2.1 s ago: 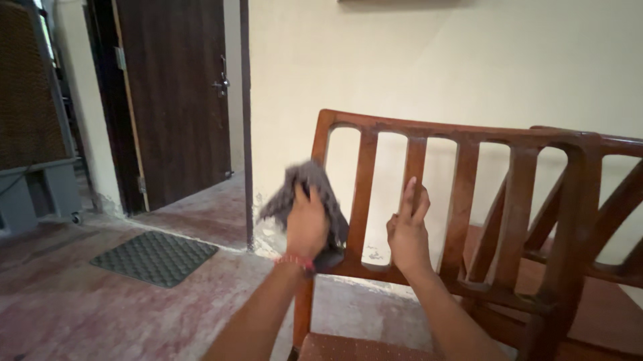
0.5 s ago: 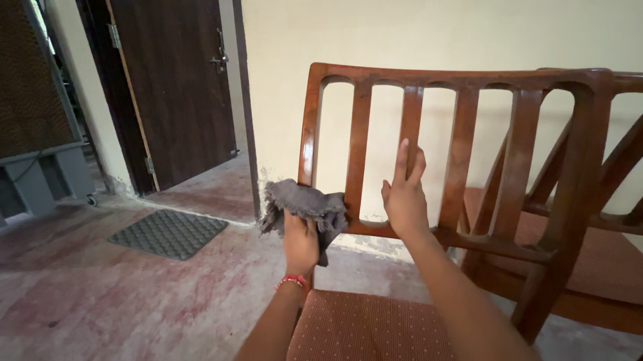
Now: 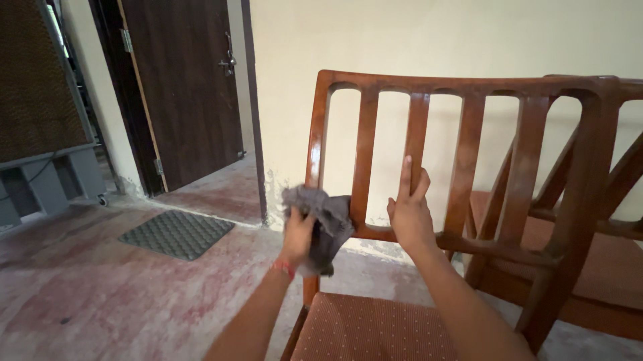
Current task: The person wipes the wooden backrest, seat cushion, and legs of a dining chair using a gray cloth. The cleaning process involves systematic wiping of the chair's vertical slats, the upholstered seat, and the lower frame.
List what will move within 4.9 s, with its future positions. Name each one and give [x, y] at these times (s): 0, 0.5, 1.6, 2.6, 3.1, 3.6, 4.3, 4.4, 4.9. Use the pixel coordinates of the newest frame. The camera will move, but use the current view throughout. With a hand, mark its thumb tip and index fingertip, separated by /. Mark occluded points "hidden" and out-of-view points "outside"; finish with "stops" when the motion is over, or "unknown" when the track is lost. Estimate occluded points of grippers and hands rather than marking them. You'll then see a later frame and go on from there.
gray cloth: [320, 223] [320, 207] [291, 277] [323, 269] [321, 291] [313, 249] [317, 286] [315, 289] [262, 306]
left hand: [312, 215]/[305, 196] [314, 195]/[310, 178] [276, 266]/[277, 253] [326, 249]/[321, 226] [321, 274]/[321, 273] [324, 247]/[318, 239] [323, 279]/[316, 276] [323, 281]/[317, 284] [247, 285]/[255, 280]
right hand: [393, 200]/[411, 157] [392, 201]/[412, 159] [382, 230]/[380, 201] [368, 250]/[362, 218] [370, 255]/[358, 219] [370, 253]/[361, 219] [375, 258]/[361, 222] [371, 258]/[360, 223] [380, 285]/[366, 240]

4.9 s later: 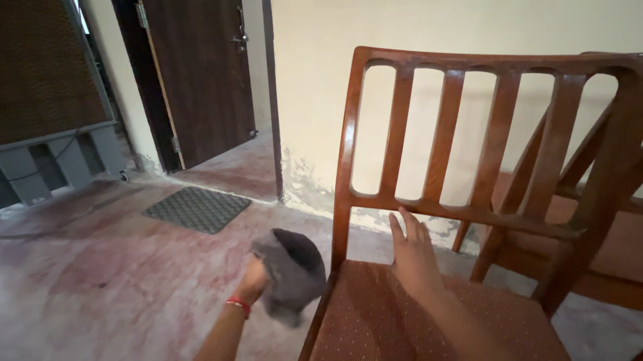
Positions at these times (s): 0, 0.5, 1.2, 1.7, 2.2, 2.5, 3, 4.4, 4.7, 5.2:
gray cloth: [291, 273] [320, 296] [321, 291] [318, 300] [305, 335] outside outside outside outside outside
left hand: [277, 253]/[283, 249] [322, 298]/[320, 295] [323, 301]/[320, 301] [318, 310]/[325, 297] [300, 348]/[308, 334] outside/[295, 356] outside outside outside outside
right hand: [406, 254]/[394, 213] [380, 293]/[366, 251] [375, 287]/[368, 248] [352, 284]/[358, 269] [350, 311]/[356, 291] [348, 337]/[354, 312] [356, 359]/[362, 330] outside outside outside

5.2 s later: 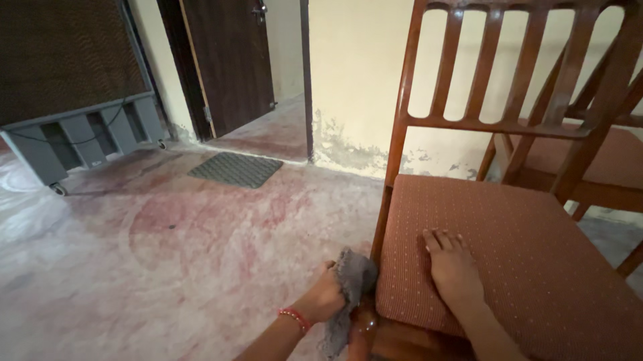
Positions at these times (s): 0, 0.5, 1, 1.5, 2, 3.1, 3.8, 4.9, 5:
gray cloth: [351, 288] [340, 308] [320, 325] [356, 327] outside outside outside outside outside
left hand: [346, 295]/[357, 291] [333, 298]/[347, 277] [302, 329]/[312, 318] outside/[370, 360] outside outside outside outside outside
right hand: [434, 248]/[429, 229] [440, 260]/[433, 242] [439, 262]/[430, 242] [425, 269]/[414, 250] [473, 273]/[443, 264] [537, 289]/[485, 282] outside outside outside

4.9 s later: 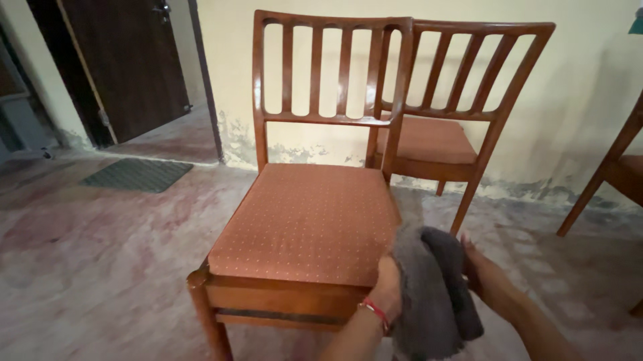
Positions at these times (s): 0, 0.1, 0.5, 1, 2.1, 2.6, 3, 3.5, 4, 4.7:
gray cloth: [432, 291] [438, 281] [457, 258] [449, 256] [421, 266] [413, 245] [411, 238] [406, 226] [395, 204] [398, 204]
left hand: [407, 242]/[430, 236] [411, 230]/[432, 226] [412, 213]/[434, 215] [406, 221]/[416, 215] [395, 217]/[401, 214] [394, 214]/[398, 211] [391, 214]/[397, 208] [381, 198]/[384, 193] [376, 192]/[377, 193] [372, 193]/[372, 183]
right hand: [466, 235]/[444, 245] [475, 239]/[452, 263] [490, 239]/[478, 244] [459, 237]/[463, 232] [422, 285]/[428, 267] [411, 250]/[417, 233] [410, 253]/[418, 237] [404, 238]/[413, 221] [395, 211]/[401, 198] [397, 217]/[405, 206]

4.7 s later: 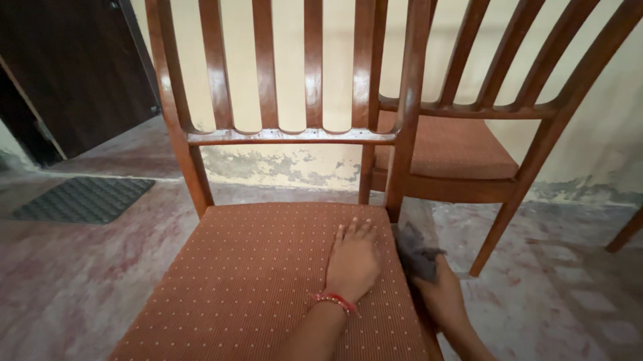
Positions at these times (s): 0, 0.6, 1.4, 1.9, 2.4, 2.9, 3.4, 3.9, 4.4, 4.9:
gray cloth: [415, 253] [403, 216] [402, 221] [404, 224] [403, 221] [404, 214] [405, 213] [402, 219] [403, 220] [422, 263]
left hand: [374, 247]/[373, 227] [380, 238]/[375, 236] [381, 236]/[382, 220] [378, 236]/[380, 220] [379, 234]/[382, 220] [379, 234]/[383, 220] [378, 233]/[381, 219] [377, 233]/[380, 219] [377, 231]/[382, 217] [373, 243]/[376, 226]
right hand: [415, 277]/[426, 256] [401, 226]/[410, 216] [401, 234]/[411, 218] [400, 239]/[412, 222] [400, 234]/[411, 219] [399, 226]/[410, 211] [401, 238]/[406, 215] [407, 233]/[410, 209] [409, 233]/[411, 216] [426, 272]/[432, 256]

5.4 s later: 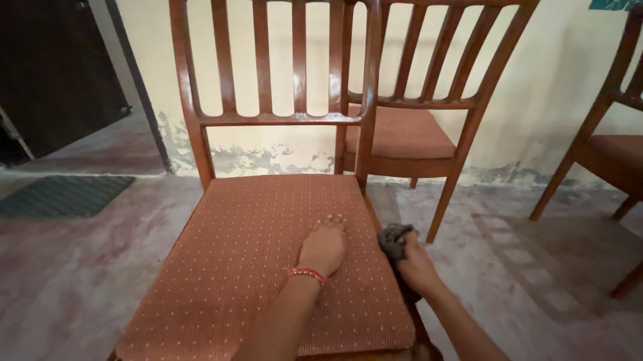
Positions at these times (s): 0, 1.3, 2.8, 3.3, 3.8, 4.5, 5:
gray cloth: [395, 246] [399, 245] [430, 301] [436, 322] [430, 310] [428, 320] [411, 347]
left hand: [338, 233]/[342, 219] [339, 246]/[342, 231] [341, 273]/[345, 256] [340, 280]/[345, 260] [339, 284]/[344, 264] [330, 292]/[338, 270] [320, 301]/[331, 275]
right hand: [400, 258]/[403, 241] [404, 258]/[405, 233] [437, 318]/[427, 290] [440, 344]/[434, 321] outside/[425, 332] outside/[429, 339] outside/[344, 341]

